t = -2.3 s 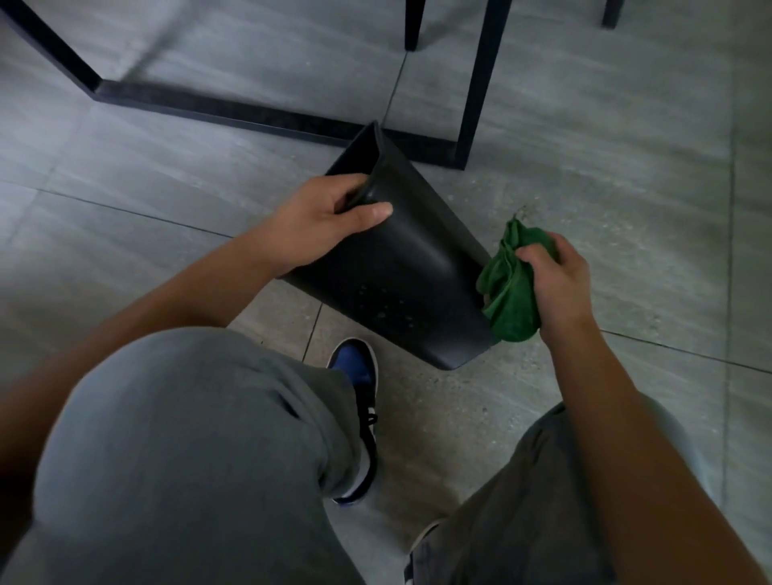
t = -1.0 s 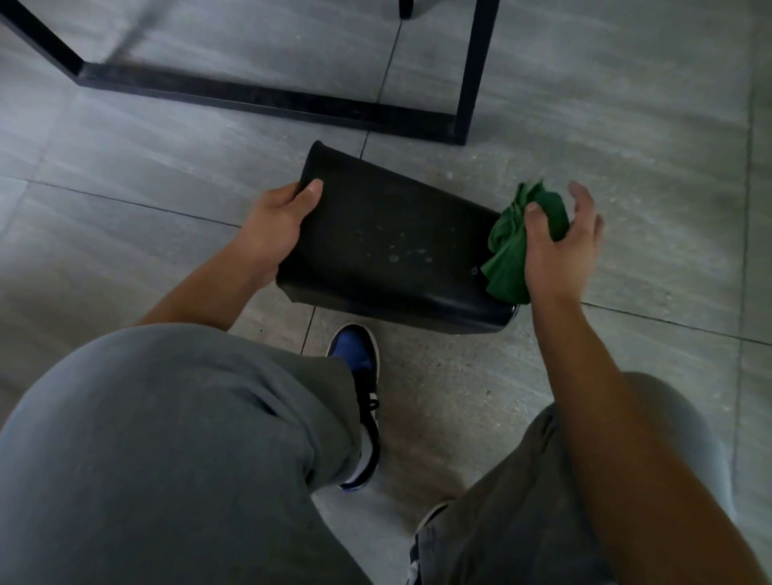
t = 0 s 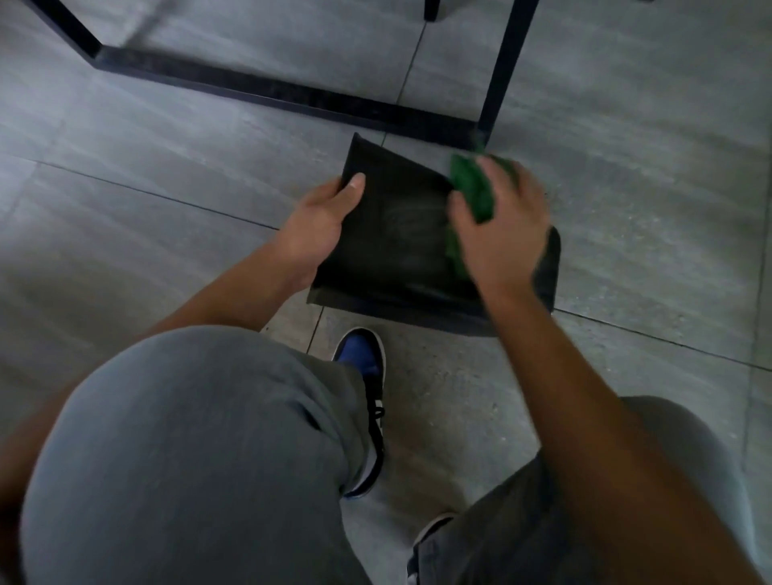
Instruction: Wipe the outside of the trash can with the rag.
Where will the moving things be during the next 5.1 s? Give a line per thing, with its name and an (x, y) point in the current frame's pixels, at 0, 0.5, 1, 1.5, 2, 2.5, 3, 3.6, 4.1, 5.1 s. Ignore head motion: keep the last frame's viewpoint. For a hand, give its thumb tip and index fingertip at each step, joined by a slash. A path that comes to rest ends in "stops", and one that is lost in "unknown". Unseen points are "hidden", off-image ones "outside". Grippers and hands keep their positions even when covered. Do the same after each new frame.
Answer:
black trash can: (428, 245) (435, 240) (435, 238) (428, 230) (435, 229) (422, 244) (429, 242) (434, 234) (439, 232) (431, 238)
green rag: (473, 207) (408, 211) (404, 207) (394, 205) (415, 213) (576, 263) (535, 250) (432, 208) (422, 195) (523, 249)
left hand: (360, 178)/(379, 190) (374, 175)/(397, 188) (377, 162)/(407, 184) (363, 160)/(394, 177) (377, 164)/(402, 177) (377, 177)/(393, 181) (376, 173)/(390, 176) (375, 143)/(405, 168) (378, 154)/(406, 177) (377, 165)/(398, 179)
right hand: (461, 195)/(487, 160) (391, 207)/(408, 162) (386, 203)/(400, 164) (377, 203)/(391, 164) (404, 212)/(423, 169) (579, 248)/(617, 220) (554, 247)/(585, 218) (413, 227)/(444, 197) (410, 212)/(438, 179) (508, 231)/(538, 211)

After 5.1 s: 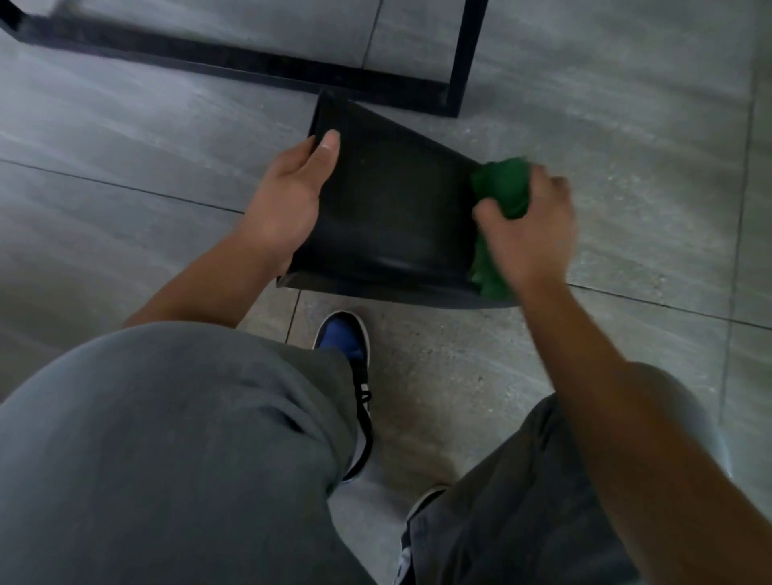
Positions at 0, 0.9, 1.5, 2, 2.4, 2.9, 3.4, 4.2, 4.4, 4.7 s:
black trash can: (398, 211) (393, 207) (400, 208) (385, 209) (394, 206) (374, 192) (398, 179) (387, 186) stops
green rag: (498, 217) (458, 231) (548, 254) (464, 244) (407, 246) (492, 253) (488, 152) (458, 248) (478, 317) (455, 252)
left hand: (332, 132)/(357, 148) (304, 142)/(339, 163) (328, 125)/(355, 142) (325, 135)/(361, 160) (325, 119)/(354, 144) (345, 90)/(366, 106) (408, 58)/(392, 61) (369, 76)/(379, 100) (362, 64)/(378, 83) (383, 82)/(394, 100)
right hand: (481, 198)/(512, 175) (447, 213)/(476, 191) (545, 218)/(561, 218) (438, 212)/(440, 204) (388, 250)/(390, 231) (475, 218)/(481, 209) (490, 82)/(512, 31) (447, 204)/(454, 187) (454, 285)/(465, 262) (438, 224)/(437, 203)

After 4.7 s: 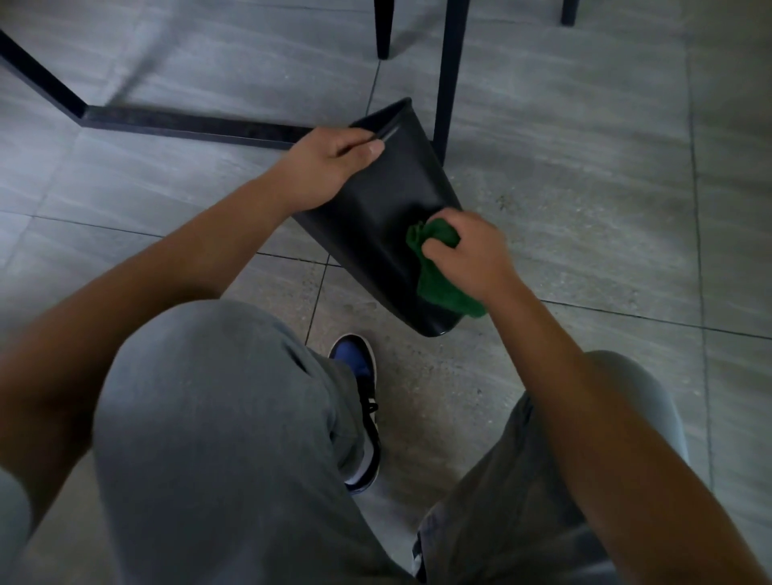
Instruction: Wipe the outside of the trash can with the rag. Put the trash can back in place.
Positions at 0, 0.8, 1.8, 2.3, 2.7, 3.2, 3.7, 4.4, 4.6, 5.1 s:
black trash can: (386, 221) (392, 222) (392, 223) (406, 212) (393, 193) (390, 197) (389, 195) (393, 201) stops
green rag: (440, 268) (454, 301) (475, 209) (506, 211) (521, 243) (507, 241) (505, 232) (374, 95) outside hidden
left hand: (377, 145)/(385, 157) (377, 153)/(372, 172) (424, 204)/(434, 150) (321, 209)/(318, 216) (296, 174)/(307, 181) (299, 186)/(310, 194) (299, 180)/(306, 186) (318, 11)/(340, 45) outside unknown
right hand: (424, 245)/(424, 231) (438, 265)/(453, 273) (424, 125)/(446, 103) (472, 113)/(480, 106) (473, 181)/(495, 151) (475, 179)/(487, 158) (471, 173)/(485, 161) outside outside unknown

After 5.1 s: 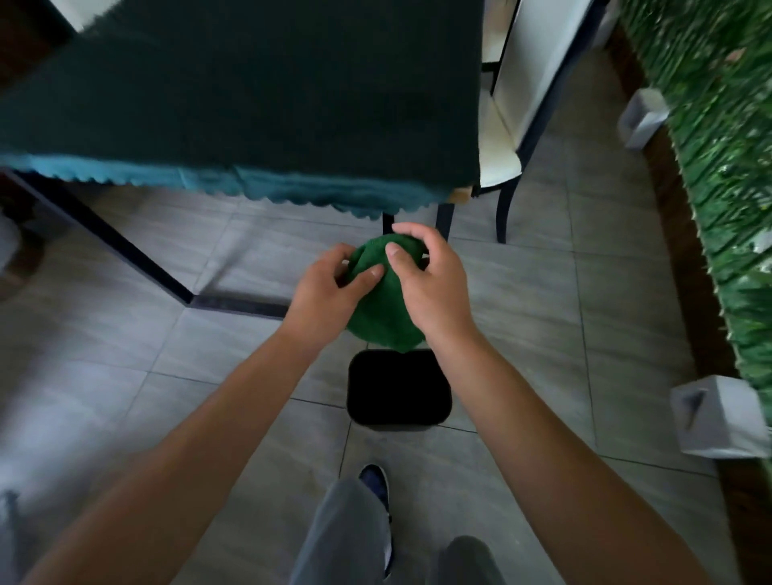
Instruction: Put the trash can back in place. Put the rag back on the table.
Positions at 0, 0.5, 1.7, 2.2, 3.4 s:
green rag: (386, 293) (341, 108) (348, 122) (344, 30) (320, 97)
left hand: (381, 267)/(371, 268) (274, 39)/(274, 39) (283, 59)/(290, 82) (307, 54)/(331, 68) (271, 91)/(264, 93)
right hand: (392, 245)/(393, 227) (398, 15)/(342, 82) (387, 87)/(384, 98) outside (359, 79)/(372, 70)

